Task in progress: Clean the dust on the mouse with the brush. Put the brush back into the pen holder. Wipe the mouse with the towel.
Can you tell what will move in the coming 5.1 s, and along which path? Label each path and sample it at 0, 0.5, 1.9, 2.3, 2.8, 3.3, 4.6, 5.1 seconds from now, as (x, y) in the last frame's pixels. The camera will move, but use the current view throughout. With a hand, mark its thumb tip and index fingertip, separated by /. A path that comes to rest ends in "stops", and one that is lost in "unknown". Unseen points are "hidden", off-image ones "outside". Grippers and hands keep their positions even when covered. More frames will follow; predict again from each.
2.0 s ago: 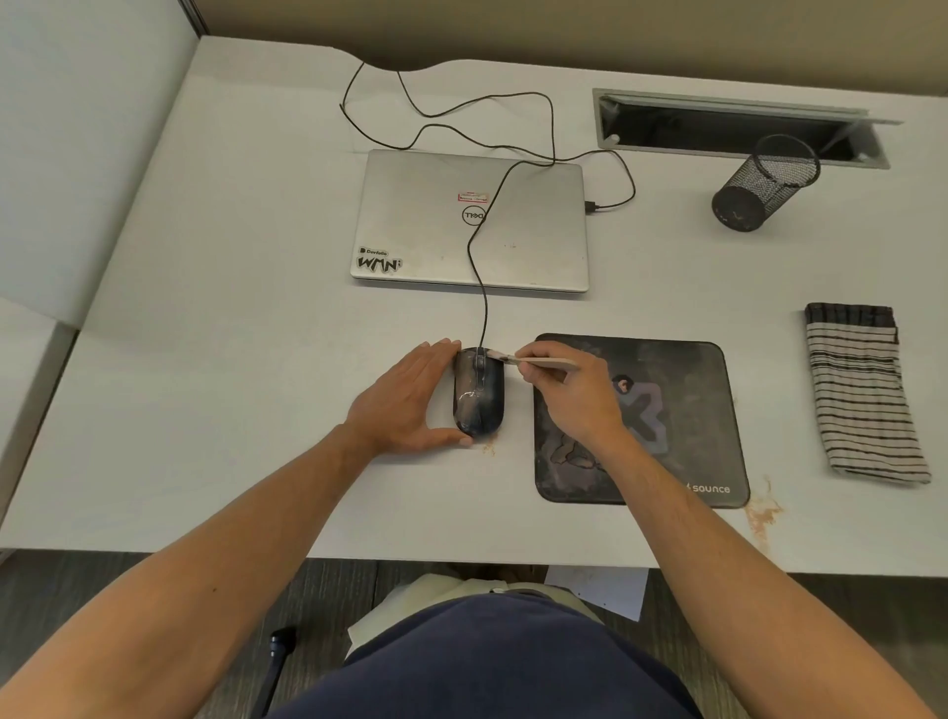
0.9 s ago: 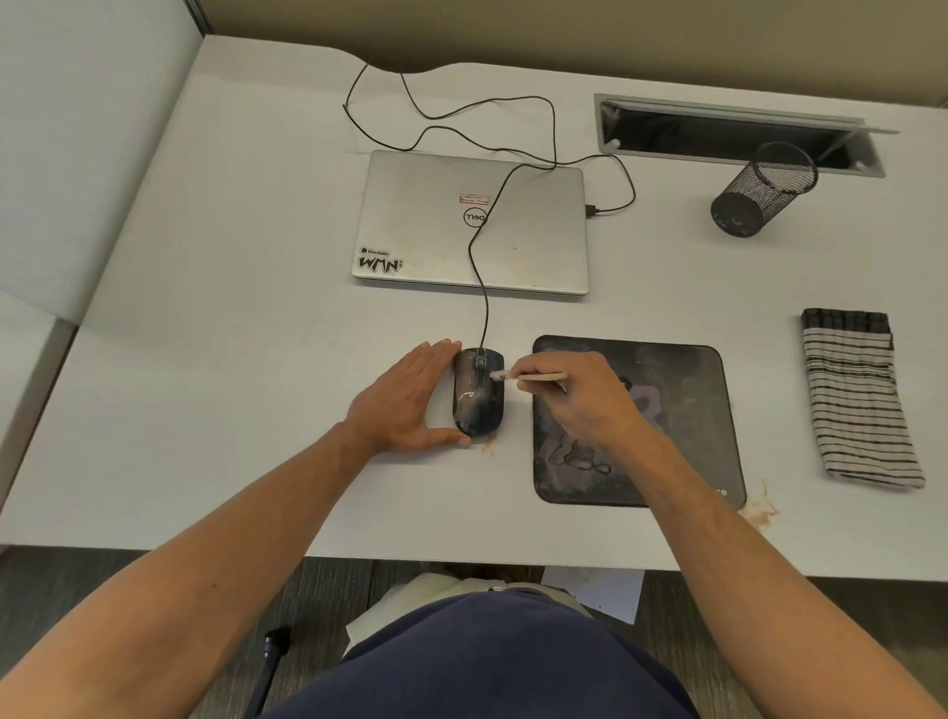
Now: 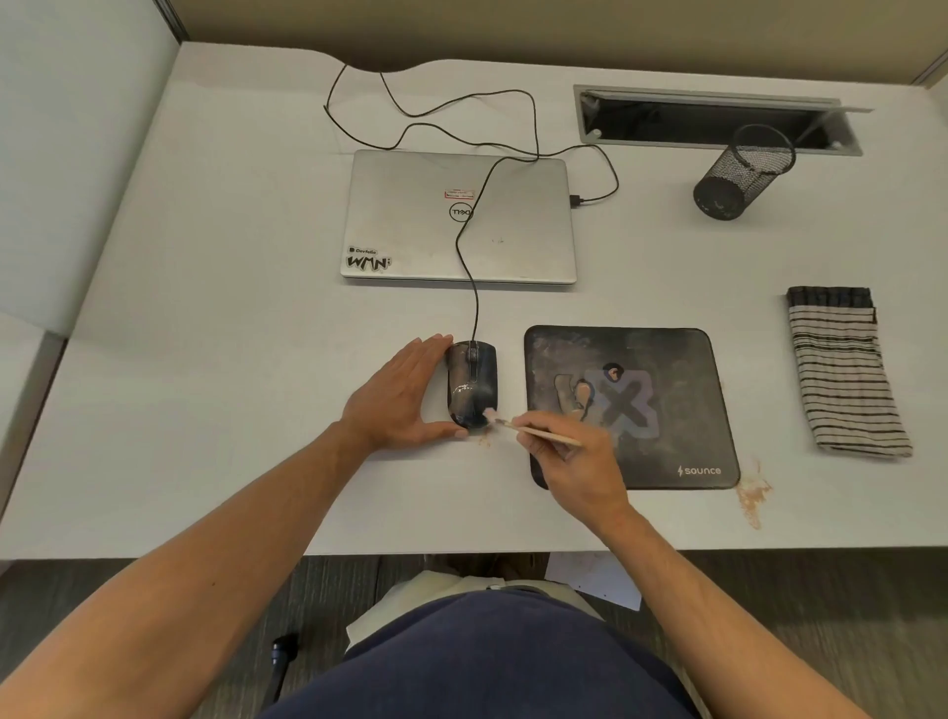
small wooden-handled brush: (533, 430) (598, 415) (843, 178) (783, 153) (768, 169) stops
black and white striped towel: (846, 371) (846, 371) (846, 371) (846, 371) (846, 371) (870, 363) (662, 359) (543, 426)
left hand: (471, 427)/(444, 337) (476, 417)/(448, 330) (587, 362)/(571, 329) (573, 361)/(567, 337) (568, 362)/(567, 336) (568, 364)/(568, 341) (609, 373)/(575, 312) (552, 407)/(527, 320)
right hand: (523, 434)/(516, 419) (584, 414)/(581, 401) (858, 167)/(841, 170) (800, 140)/(800, 137) (854, 182)/(855, 165) (794, 367)/(837, 344) (681, 324)/(652, 318) (530, 365)/(503, 359)

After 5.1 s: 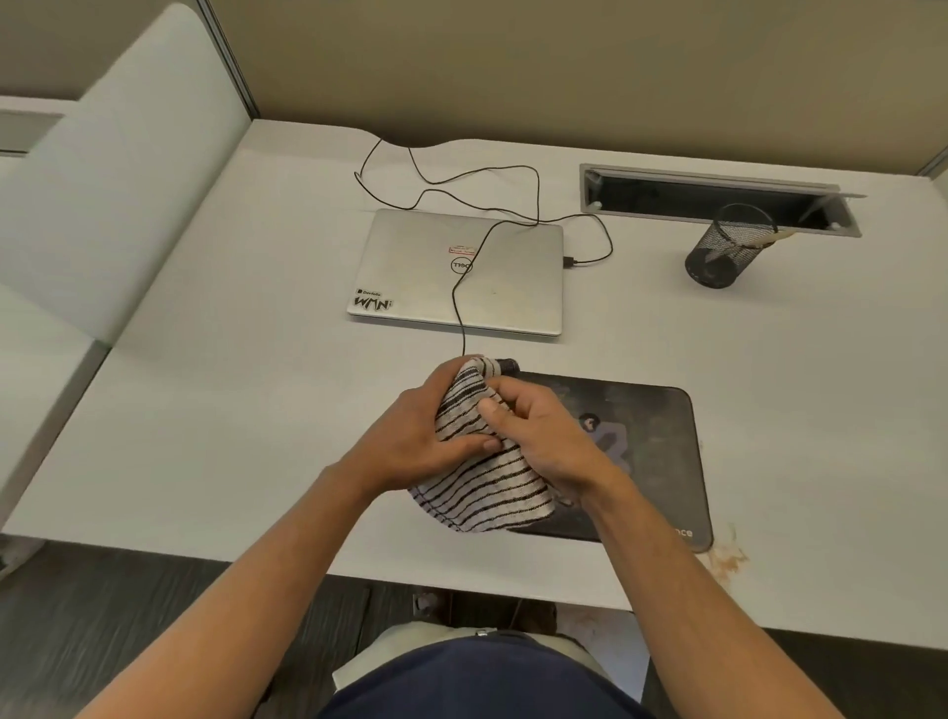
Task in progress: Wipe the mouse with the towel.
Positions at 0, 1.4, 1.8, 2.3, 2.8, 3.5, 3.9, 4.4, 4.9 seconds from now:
black and white striped towel: (477, 452) (427, 379) (413, 415) (408, 371) (417, 402) (376, 374) (426, 392) (406, 406) (433, 392)
left hand: (499, 440)/(485, 359) (428, 395)/(456, 379) (425, 434)/(437, 429) (419, 376)/(436, 352) (428, 407)/(446, 382) (383, 372)/(396, 356) (432, 397)/(443, 388) (414, 407)/(430, 404) (442, 399)/(459, 381)
right hand: (481, 398)/(458, 392) (423, 450)/(443, 392) stops

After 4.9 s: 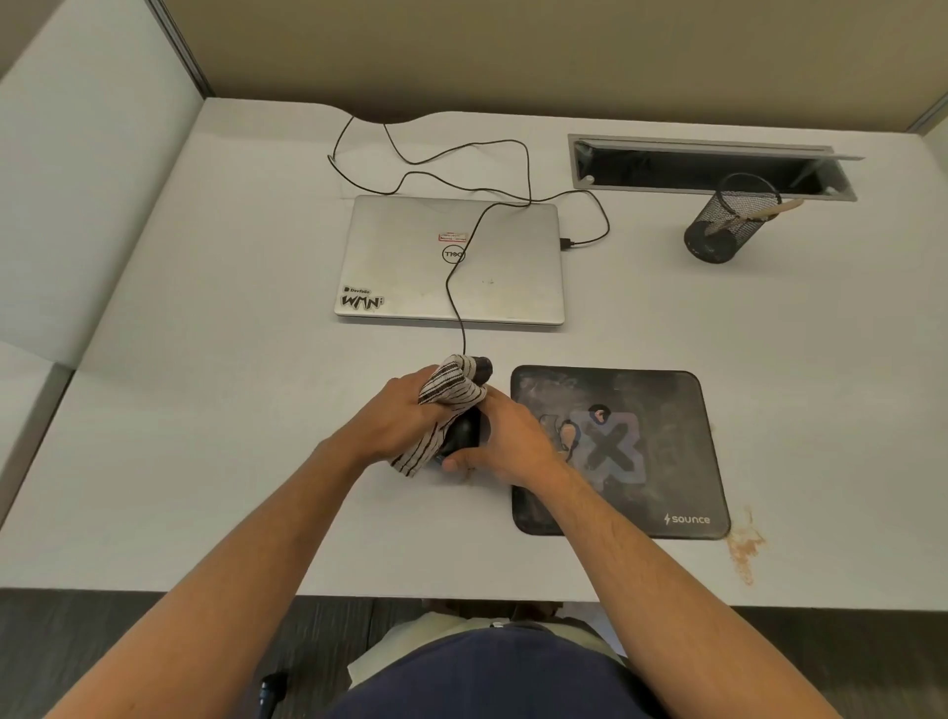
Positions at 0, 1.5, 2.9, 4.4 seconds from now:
black and white striped towel: (444, 405) (441, 442) (414, 436) (481, 387)
left hand: (452, 407)/(466, 385) (442, 457)/(455, 446) (411, 420)/(411, 391) (457, 468)/(441, 374)
right hand: (439, 462)/(455, 395) (449, 450)/(468, 389) (483, 414)/(492, 391) (476, 387)/(481, 358)

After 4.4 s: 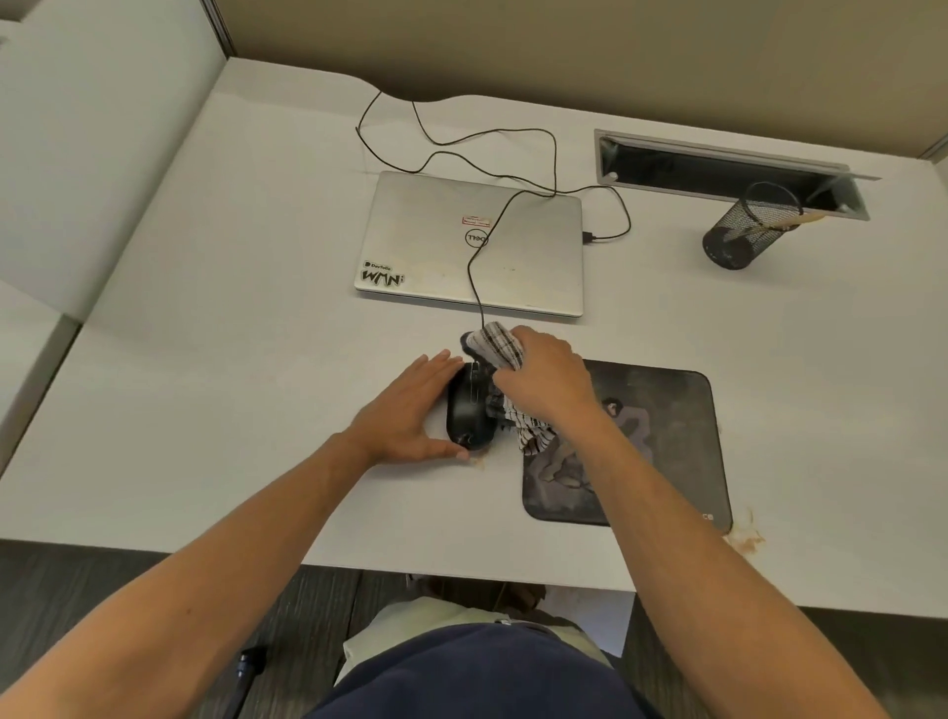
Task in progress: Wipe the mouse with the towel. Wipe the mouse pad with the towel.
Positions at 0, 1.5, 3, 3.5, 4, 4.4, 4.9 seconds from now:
black and white striped towel: (504, 371) (468, 397) (481, 459) (489, 437) (567, 444) (635, 450) (590, 464)
left hand: (472, 450)/(461, 356) (470, 445)/(460, 360) (466, 444)/(461, 359) (465, 443)/(459, 359) (471, 447)/(456, 352) (508, 473)/(510, 423) (531, 501)/(534, 458)
right hand: (499, 370)/(505, 342) (480, 416)/(477, 387) (501, 451)/(491, 432) (506, 445)/(497, 423) (567, 449)/(561, 404) (638, 444)/(649, 416) (572, 462)/(643, 399)

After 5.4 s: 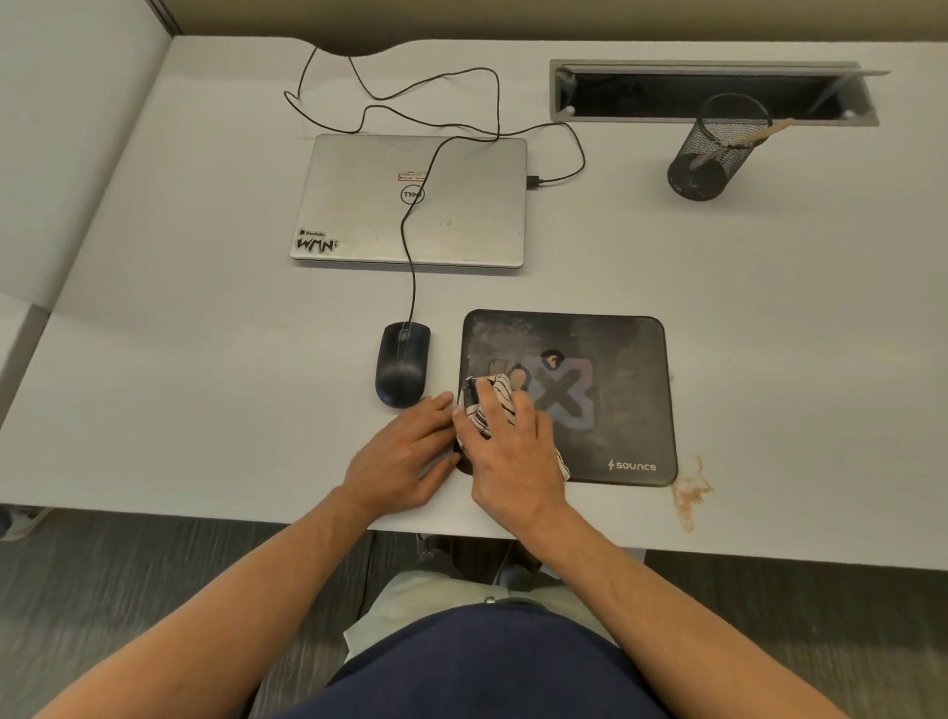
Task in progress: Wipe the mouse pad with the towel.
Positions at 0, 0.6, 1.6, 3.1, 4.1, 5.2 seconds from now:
black and white striped towel: (496, 411) (533, 402) (531, 436) (536, 393) (613, 336) (514, 340)
left hand: (457, 454)/(466, 419) (459, 456)/(462, 419) (460, 452)/(461, 408) (465, 454)/(466, 405) (467, 454)/(463, 409) (464, 443)/(463, 395)
right hand: (478, 463)/(467, 408) (533, 415)/(529, 394) (534, 391)/(520, 380) (524, 465)/(494, 421) (593, 398)/(573, 355) (501, 401)/(475, 355)

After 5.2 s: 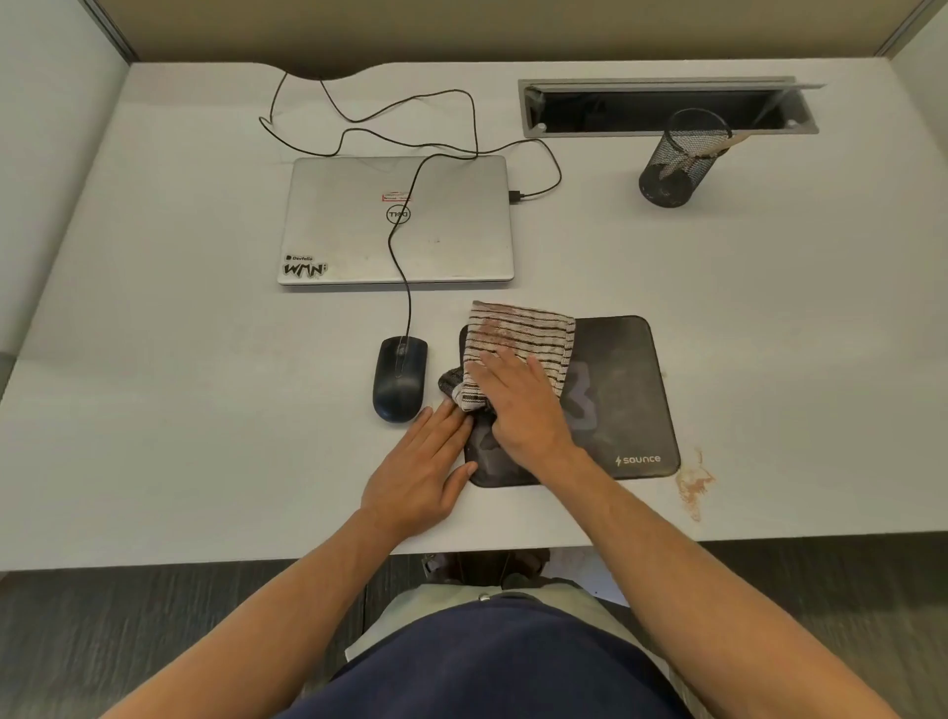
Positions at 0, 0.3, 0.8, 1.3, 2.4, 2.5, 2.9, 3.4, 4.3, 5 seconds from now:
black and white striped towel: (514, 351) (522, 330) (531, 396) (535, 415) (628, 415) (598, 415) (532, 426) (517, 374) (513, 335) (634, 329)
right hand: (506, 413)/(477, 369) (513, 383)/(482, 340) (552, 434)/(506, 404) (548, 473)/(510, 435) (620, 470)/(599, 431) (586, 469)/(570, 428) (538, 497)/(498, 451) (510, 431)/(482, 386) (498, 386)/(481, 343) (602, 370)/(597, 337)

